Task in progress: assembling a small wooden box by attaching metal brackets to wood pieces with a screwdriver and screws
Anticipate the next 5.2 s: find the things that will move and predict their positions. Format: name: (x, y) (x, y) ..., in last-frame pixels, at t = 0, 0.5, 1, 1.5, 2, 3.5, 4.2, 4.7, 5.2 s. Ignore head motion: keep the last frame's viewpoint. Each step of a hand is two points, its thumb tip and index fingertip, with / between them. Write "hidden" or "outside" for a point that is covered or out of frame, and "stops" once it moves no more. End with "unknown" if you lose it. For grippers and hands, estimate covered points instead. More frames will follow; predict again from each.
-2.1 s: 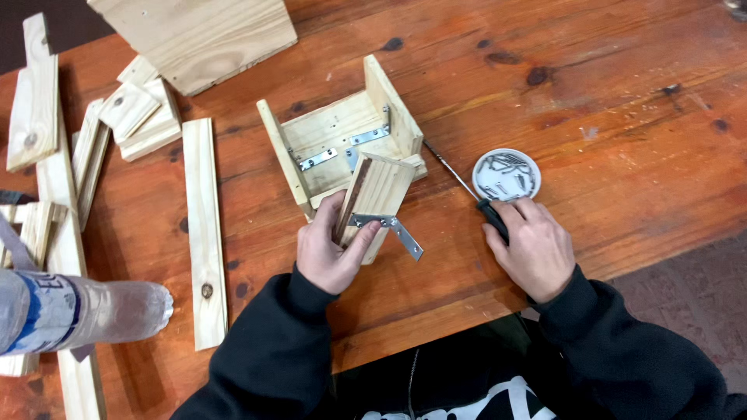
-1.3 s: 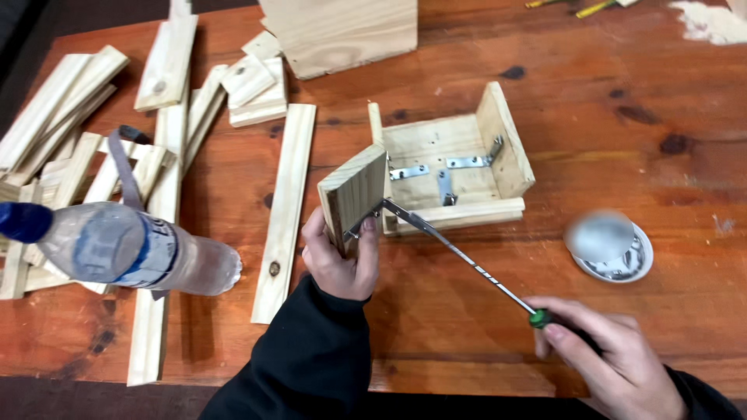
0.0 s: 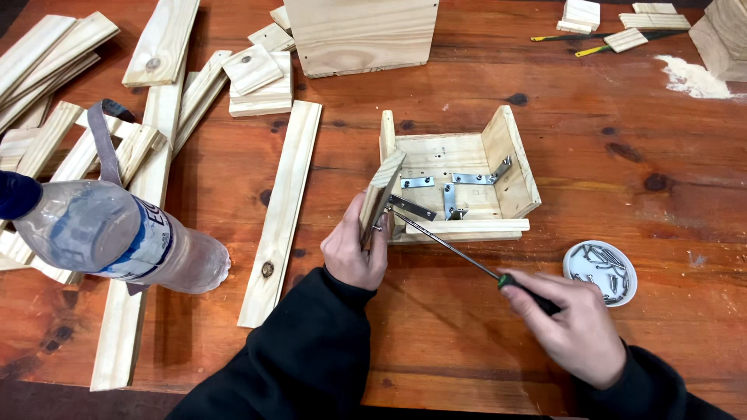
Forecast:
green and black screwdriver: (484, 270) (485, 269) (491, 274) (498, 268) (502, 268) (505, 274) (501, 279) (547, 296) (584, 272)
short wooden board: (381, 196) (381, 196) (383, 198) (377, 195) (371, 196) (366, 196) (363, 198) (362, 200) (434, 242)
metal L-bracket: (394, 201) (395, 200) (400, 201) (398, 199) (397, 201) (394, 202) (394, 203) (400, 209) (474, 253)
small metal screw: (390, 209) (389, 210) (394, 209) (392, 208) (391, 211) (388, 212) (388, 214) (399, 220) (441, 237)
small metal screw: (378, 229) (378, 229) (380, 231) (377, 231) (372, 230) (369, 233) (365, 234) (367, 241) (432, 283)
left hand: (382, 217)/(365, 194) (383, 218)/(364, 195) (386, 220)/(365, 198) (384, 219)/(360, 195) (385, 218)/(356, 194) (382, 219)/(350, 196) (379, 220)/(349, 198) (385, 225)/(359, 215) (452, 268)/(428, 251)
right hand: (507, 294)/(502, 273) (518, 292)/(511, 280) (519, 301)/(513, 286) (516, 299)/(518, 280) (516, 301)/(516, 278) (519, 303)/(525, 283) (523, 313)/(519, 285) (541, 319)/(546, 308) (557, 292)/(566, 281)

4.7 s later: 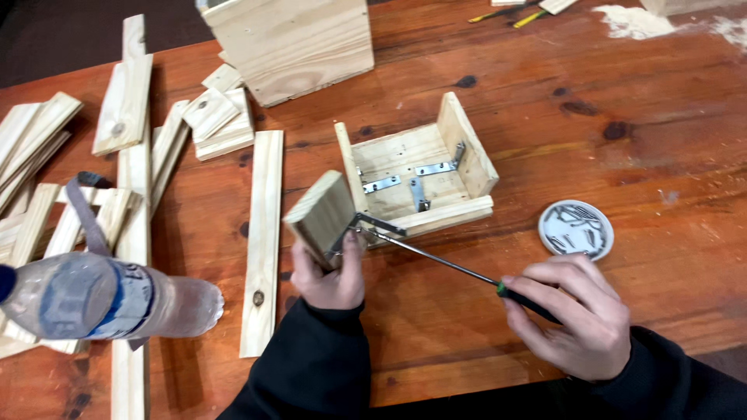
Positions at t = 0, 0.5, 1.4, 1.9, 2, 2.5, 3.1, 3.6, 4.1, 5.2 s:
green and black screwdriver: (472, 274) (541, 238) (604, 218) (604, 218) (604, 218) (556, 246) (514, 288) (495, 290) (509, 280) (524, 281)
short wooden board: (322, 217) (397, 241) (464, 234) (459, 234) (458, 230) (442, 224) (387, 199) (398, 204) (401, 208) (406, 210)
metal L-bracket: (361, 217) (438, 243) (486, 247) (478, 250) (476, 249) (455, 249) (412, 219) (413, 222) (416, 227) (418, 231)
small metal screw: (362, 228) (402, 235) (488, 250) hidden hidden hidden hidden hidden hidden hidden
small metal screw: (336, 254) (404, 281) (455, 268) (449, 262) (449, 258) (433, 248) (386, 232) (393, 237) (399, 241) (406, 239)
left hand: (350, 235)/(323, 231) (421, 262)/(393, 251) (466, 255)/(451, 228) (459, 255)/(447, 236) (457, 254)/(448, 238) (437, 246)/(431, 225) (390, 226)/(364, 207) (393, 232)/(376, 212) (392, 236)/(383, 213) (400, 237)/(388, 213)
right hand: (503, 293)/(504, 281) (533, 261)/(539, 248) (492, 255)/(496, 256) (565, 239)/(570, 233) (558, 242)/(569, 227) (545, 278)/(550, 253) (539, 323)/(526, 302) (534, 315)/(516, 297) (544, 307)/(541, 281) (559, 301)/(558, 277)

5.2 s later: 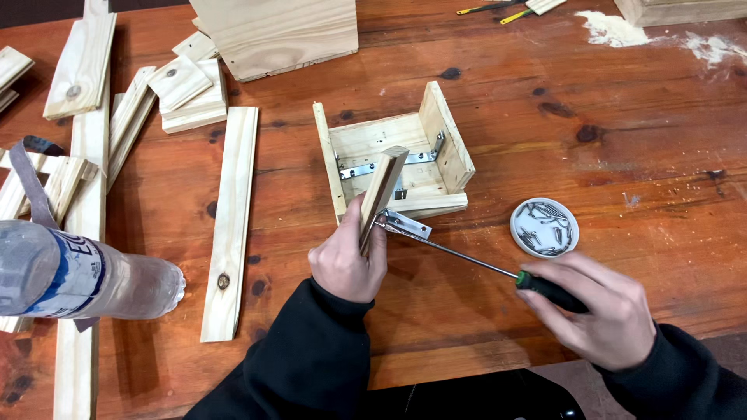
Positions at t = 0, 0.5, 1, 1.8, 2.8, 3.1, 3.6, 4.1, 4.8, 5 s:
green and black screwdriver: (493, 268) (501, 269) (503, 270) (503, 273) (540, 234) (505, 235) stops
short wooden board: (382, 195) (385, 196) (384, 196) (386, 197) (418, 221) (442, 242) (453, 243) (453, 252) (460, 261) (462, 270)
metal L-bracket: (392, 217) (393, 217) (392, 216) (392, 218) (425, 246) (435, 263) (442, 271) (438, 277) (448, 284) (493, 268)
small metal screw: (379, 224) (381, 225) (381, 224) (383, 225) (404, 241) (426, 252) (443, 258) hidden hidden hidden
left hand: (373, 222)/(363, 196) (377, 220)/(366, 197) (375, 221)/(365, 197) (377, 222)/(367, 199) (410, 238)/(403, 223) (434, 254)/(427, 229) (436, 264)/(437, 238) (442, 260)/(439, 236) (455, 270)/(441, 242) (464, 283)/(444, 235)
right hand: (524, 291)/(526, 268) (530, 285)/(543, 270) (529, 291)/(537, 272) (530, 297)/(533, 269) (551, 259)/(556, 247) (504, 250)/(514, 242) (445, 264)/(452, 255) (531, 233)/(536, 232) (486, 309)/(476, 300) (526, 286)/(519, 277)

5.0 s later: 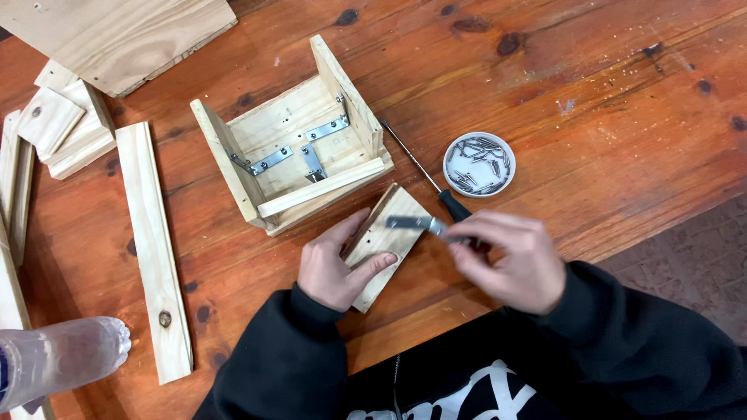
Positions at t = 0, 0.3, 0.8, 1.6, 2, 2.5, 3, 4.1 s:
short wooden board: (386, 243) (382, 245) (383, 238) (513, 237) (562, 119) (554, 125) (532, 128) (532, 128)
metal L-bracket: (432, 224) (486, 210) (518, 184) (512, 181) stops
left hand: (396, 253)/(368, 208) (384, 253)/(365, 213) (387, 268)/(358, 219) (496, 247)/(507, 213) (505, 228)/(510, 203) (501, 228)/(499, 215) (383, 259)/(378, 249) (146, 120)/(192, 113)
right hand: (452, 242)/(443, 234) (525, 211)/(525, 203) (564, 190)/(564, 190) (537, 252)/(552, 199) (558, 181)/(614, 150) (552, 171)/(599, 147) (494, 199)/(510, 172) (335, 231)/(333, 198)

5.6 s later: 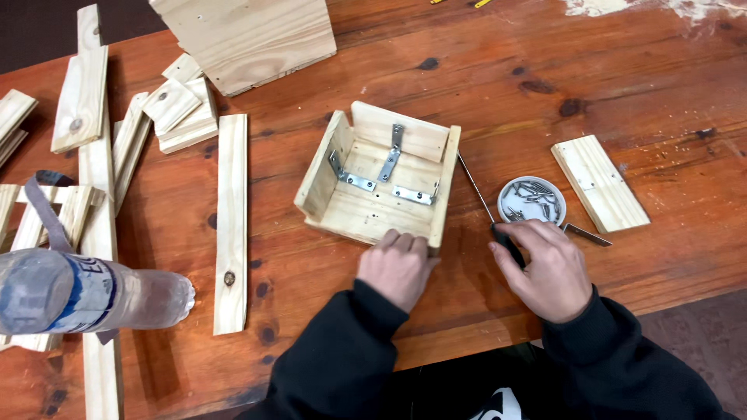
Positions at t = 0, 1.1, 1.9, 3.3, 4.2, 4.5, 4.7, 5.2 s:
green and black screwdriver: (491, 219) (574, 175) (421, 195) (392, 196) (386, 193) (390, 192) stops
partly assembled wooden box: (382, 177) (398, 199) (404, 241) stops
small metal screw: (384, 177) (391, 197) (394, 238) stops
left hand: (432, 266)/(419, 251) (460, 295)/(407, 236) (442, 279)/(386, 240) stops
right hand: (493, 243)/(494, 227) (618, 204)/(684, 192) (422, 168)/(425, 124) (365, 202)/(377, 165) (387, 162)/(374, 151) (379, 179)/(380, 150) (400, 165)/(386, 133) (377, 176)/(387, 137)

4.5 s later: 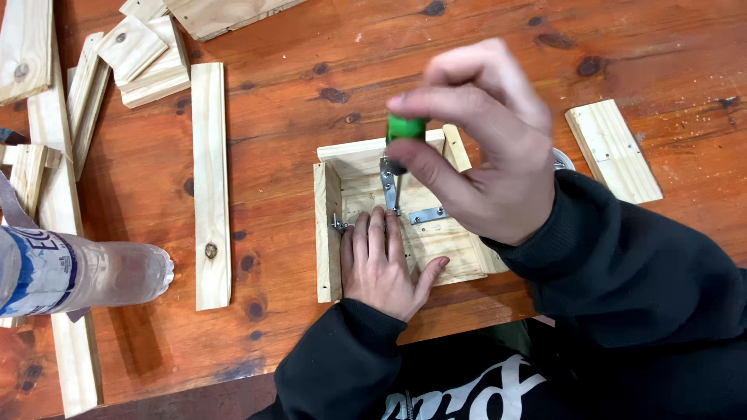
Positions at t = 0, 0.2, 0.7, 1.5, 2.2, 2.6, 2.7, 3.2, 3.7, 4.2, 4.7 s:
green and black screwdriver: (400, 161) (405, 157) (403, 155) (517, 137) (537, 208) (501, 220) (499, 218) (499, 218) (499, 218) (498, 218) (590, 154)
small metal screw: (396, 211) (396, 211) (395, 209) (393, 207) (414, 217) (441, 235) (453, 241) hidden hidden hidden hidden
left hand: (447, 256)/(390, 214) (446, 256)/(390, 214) (446, 257)/(392, 214) (453, 255)/(404, 204) (457, 237)/(450, 215) (470, 236)/(476, 240) (483, 240)/(481, 248) (483, 237)/(478, 242) (441, 229)/(437, 224) (425, 228)/(415, 206) (425, 234)/(415, 208)
right hand: (392, 145)/(396, 107) (423, 128)/(404, 85) (389, 142)/(405, 90) (570, 119)/(659, 61) (547, 236)/(581, 248) (516, 252)/(521, 235) (525, 247)/(530, 231) (541, 221)/(541, 216) (543, 189)/(536, 180) (505, 261)/(501, 235) (625, 164)/(672, 139)

